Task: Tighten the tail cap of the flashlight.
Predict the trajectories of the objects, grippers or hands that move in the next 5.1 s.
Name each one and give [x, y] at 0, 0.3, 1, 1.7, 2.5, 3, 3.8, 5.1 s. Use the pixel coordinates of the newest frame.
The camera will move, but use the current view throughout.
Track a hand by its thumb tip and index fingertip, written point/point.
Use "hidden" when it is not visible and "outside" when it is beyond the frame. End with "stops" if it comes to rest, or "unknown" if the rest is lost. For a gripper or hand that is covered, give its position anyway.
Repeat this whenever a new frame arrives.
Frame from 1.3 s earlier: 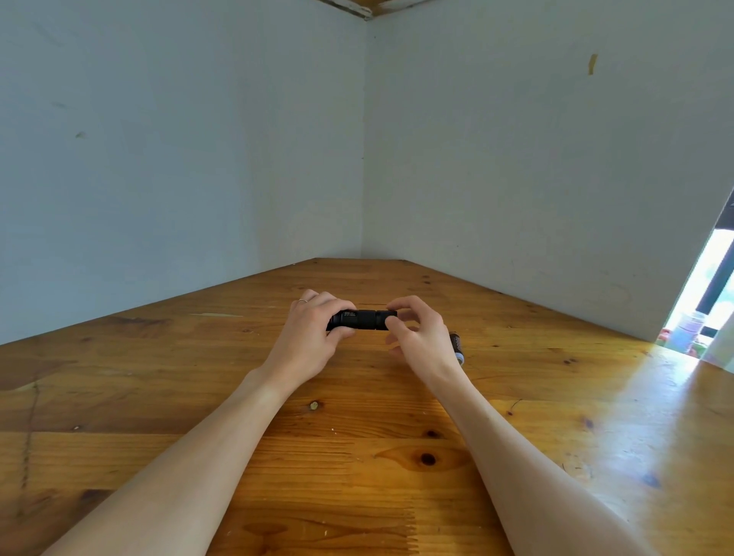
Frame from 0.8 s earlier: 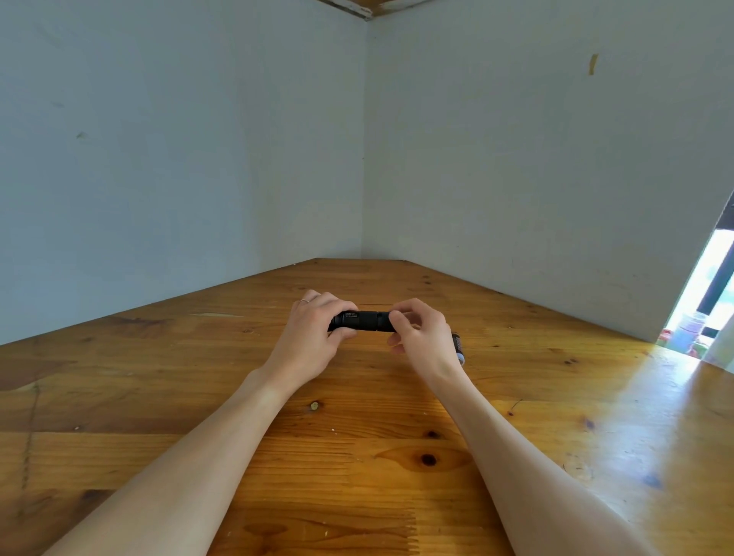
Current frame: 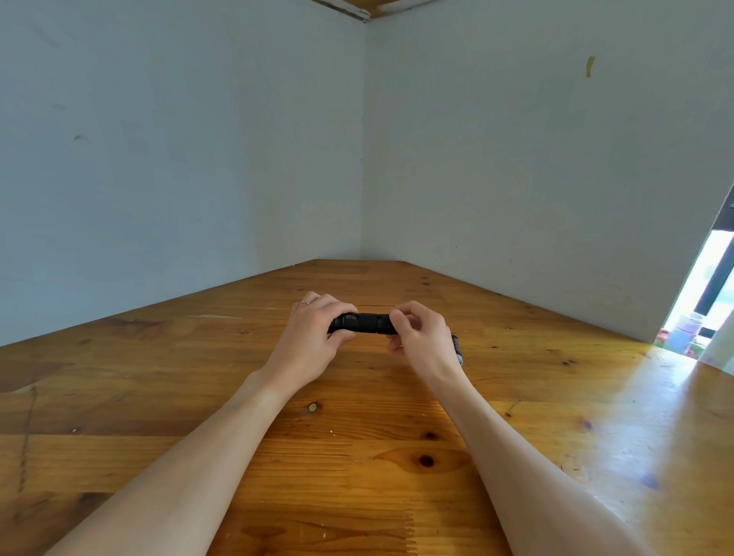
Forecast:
black flashlight: [362, 323] [362, 324] [362, 323] [362, 322] [361, 321] [361, 321] [361, 321] [359, 340]
left hand: [354, 327]/[360, 308] [354, 327]/[359, 307] [353, 327]/[358, 307] [353, 326]/[358, 305] [352, 326]/[357, 305] [351, 326]/[357, 306] [353, 327]/[358, 306] [353, 350]/[362, 314]
right hand: [396, 312]/[387, 313] [396, 315]/[387, 313] [393, 315]/[385, 313] [394, 317]/[385, 312] [390, 315]/[385, 311] [391, 315]/[386, 314] [388, 312]/[383, 313] [369, 345]/[369, 331]

